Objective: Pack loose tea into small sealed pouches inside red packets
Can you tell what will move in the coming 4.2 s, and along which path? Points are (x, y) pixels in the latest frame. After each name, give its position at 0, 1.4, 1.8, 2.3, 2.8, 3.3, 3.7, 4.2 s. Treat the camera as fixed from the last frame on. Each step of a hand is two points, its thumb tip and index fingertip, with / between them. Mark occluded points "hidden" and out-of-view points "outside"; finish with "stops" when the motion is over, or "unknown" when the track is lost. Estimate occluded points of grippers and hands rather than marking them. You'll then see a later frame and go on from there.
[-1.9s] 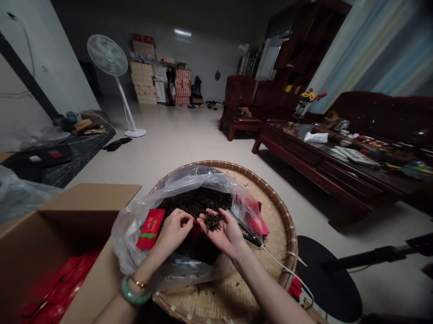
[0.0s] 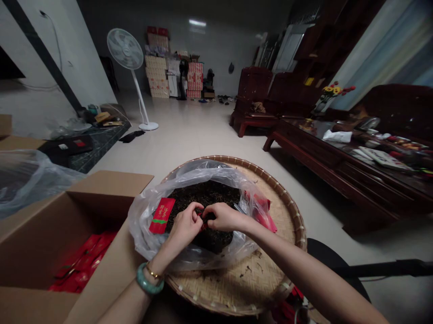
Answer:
red tea packet: hidden hidden (199, 224) (196, 223) (204, 225) (205, 228) (208, 235) (215, 237)
left hand: (197, 220)/(203, 210) (197, 217)/(196, 203) (197, 218)/(196, 205) (195, 232)/(200, 209) (205, 229)/(208, 217) (207, 234)/(209, 219) (212, 237)/(212, 226) (219, 227)/(220, 224)
right hand: (210, 224)/(201, 221) (206, 224)/(194, 217) (201, 232)/(203, 232) (199, 226)/(201, 228) (209, 226)/(206, 232) (209, 234)/(210, 237) (214, 229)/(216, 235) (218, 221)/(218, 221)

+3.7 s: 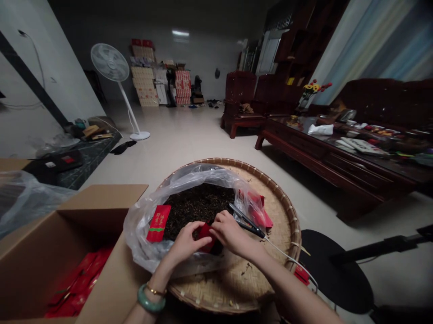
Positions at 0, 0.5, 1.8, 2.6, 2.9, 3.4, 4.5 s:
black handheld heat sealer: (248, 222) (248, 222) (240, 212) (225, 211) (222, 217) (223, 217) (251, 218)
left hand: (209, 238)/(209, 227) (215, 227)/(216, 225) (219, 231)/(216, 227) (223, 234)/(219, 231) (223, 234)/(219, 233) (223, 234)/(218, 232) (222, 244)/(216, 239)
right hand: (211, 230)/(213, 236) (213, 222)/(214, 222) (235, 218)/(235, 205) (224, 217)/(219, 213) (221, 221)/(216, 218) (221, 223)/(217, 217) (229, 198)/(220, 205)

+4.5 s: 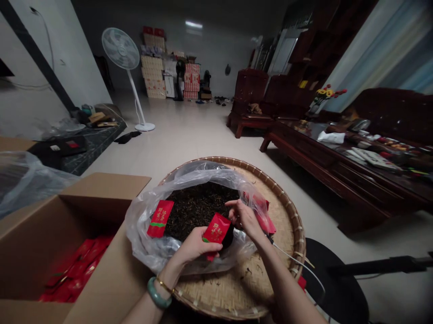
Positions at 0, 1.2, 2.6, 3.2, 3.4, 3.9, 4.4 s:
red tea packet: (160, 219) (165, 217) (208, 226) (207, 232) (208, 231) (200, 226) (198, 227)
left hand: (226, 248)/(219, 242) (165, 211)/(164, 207) (204, 227)/(205, 219) (201, 237)/(204, 216) (201, 238)/(210, 220) (202, 230)/(200, 217) (201, 230)/(196, 217)
right hand: (236, 200)/(225, 207) (249, 216)/(251, 204) (214, 225)/(214, 225) (213, 226)/(203, 232) (208, 227)/(201, 231) (225, 225)/(217, 213) (222, 219)/(218, 217)

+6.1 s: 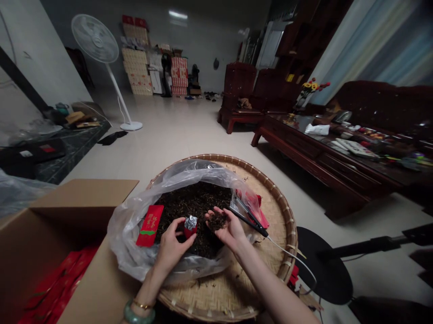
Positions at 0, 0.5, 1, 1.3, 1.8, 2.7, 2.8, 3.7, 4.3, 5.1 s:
right hand: (222, 210)/(217, 208) (220, 211)/(214, 207) (218, 216)/(213, 213) (216, 211)/(214, 212) (224, 198)/(212, 201) (199, 225)/(191, 219) (200, 225)/(193, 219) (201, 225)/(191, 217) (203, 230)/(195, 233) (203, 234)/(195, 234)

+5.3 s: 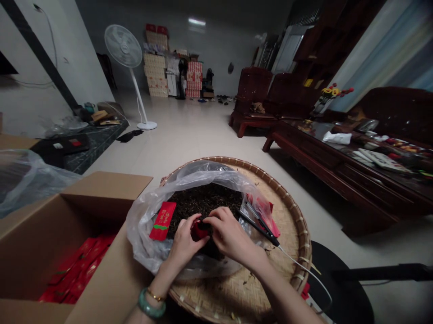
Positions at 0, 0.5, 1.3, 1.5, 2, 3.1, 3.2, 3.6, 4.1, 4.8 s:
red tea packet: (200, 230) (197, 238) (204, 233) (206, 232) (210, 232) (214, 234) (213, 231) (212, 239) stops
black handheld heat sealer: (261, 229) (261, 229) (261, 229) (261, 229) (261, 229) (261, 229) (261, 229) (261, 229) (261, 229) (251, 217)
left hand: (205, 235)/(201, 215) (204, 251)/(205, 238) (208, 248)/(206, 226) (209, 251)/(210, 228) (207, 248)/(212, 238) (223, 254)/(217, 247) (223, 251)/(217, 244) (217, 236)/(215, 224) (221, 236)/(217, 224) (223, 240)/(219, 230)
right hand: (212, 231)/(201, 224) (206, 242)/(204, 246) (214, 224)/(213, 224) (217, 221)/(218, 224) (215, 238)/(215, 228) (214, 228)/(227, 232) (214, 228)/(219, 220) (212, 226)/(215, 230) (214, 226)/(217, 230) (249, 220)/(249, 211)

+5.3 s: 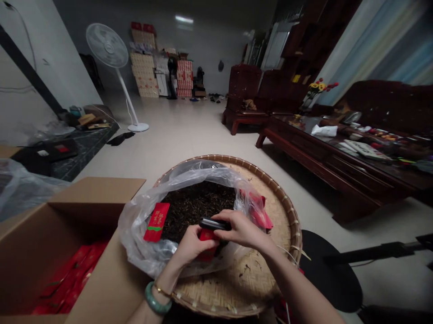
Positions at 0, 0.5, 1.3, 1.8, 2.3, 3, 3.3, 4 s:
red tea packet: (206, 243) (209, 239) (207, 242) (208, 235) (209, 242) (207, 235) (208, 229) (208, 229)
black handheld heat sealer: (218, 224) (227, 211) (219, 221) (244, 218) (253, 231) stops
left hand: (217, 243)/(215, 236) (218, 243)/(214, 237) (216, 242)/(213, 235) (215, 239)/(212, 234) (220, 248)/(215, 241) (216, 244)/(213, 232) (214, 247)/(211, 237) (206, 226)/(206, 223)
right hand: (216, 233)/(209, 222) (222, 221)/(219, 206) (216, 226)/(211, 218) (240, 218)/(242, 206) (207, 217)/(213, 226) (213, 219)/(216, 221) (216, 216)/(217, 218) (209, 231)/(211, 228)

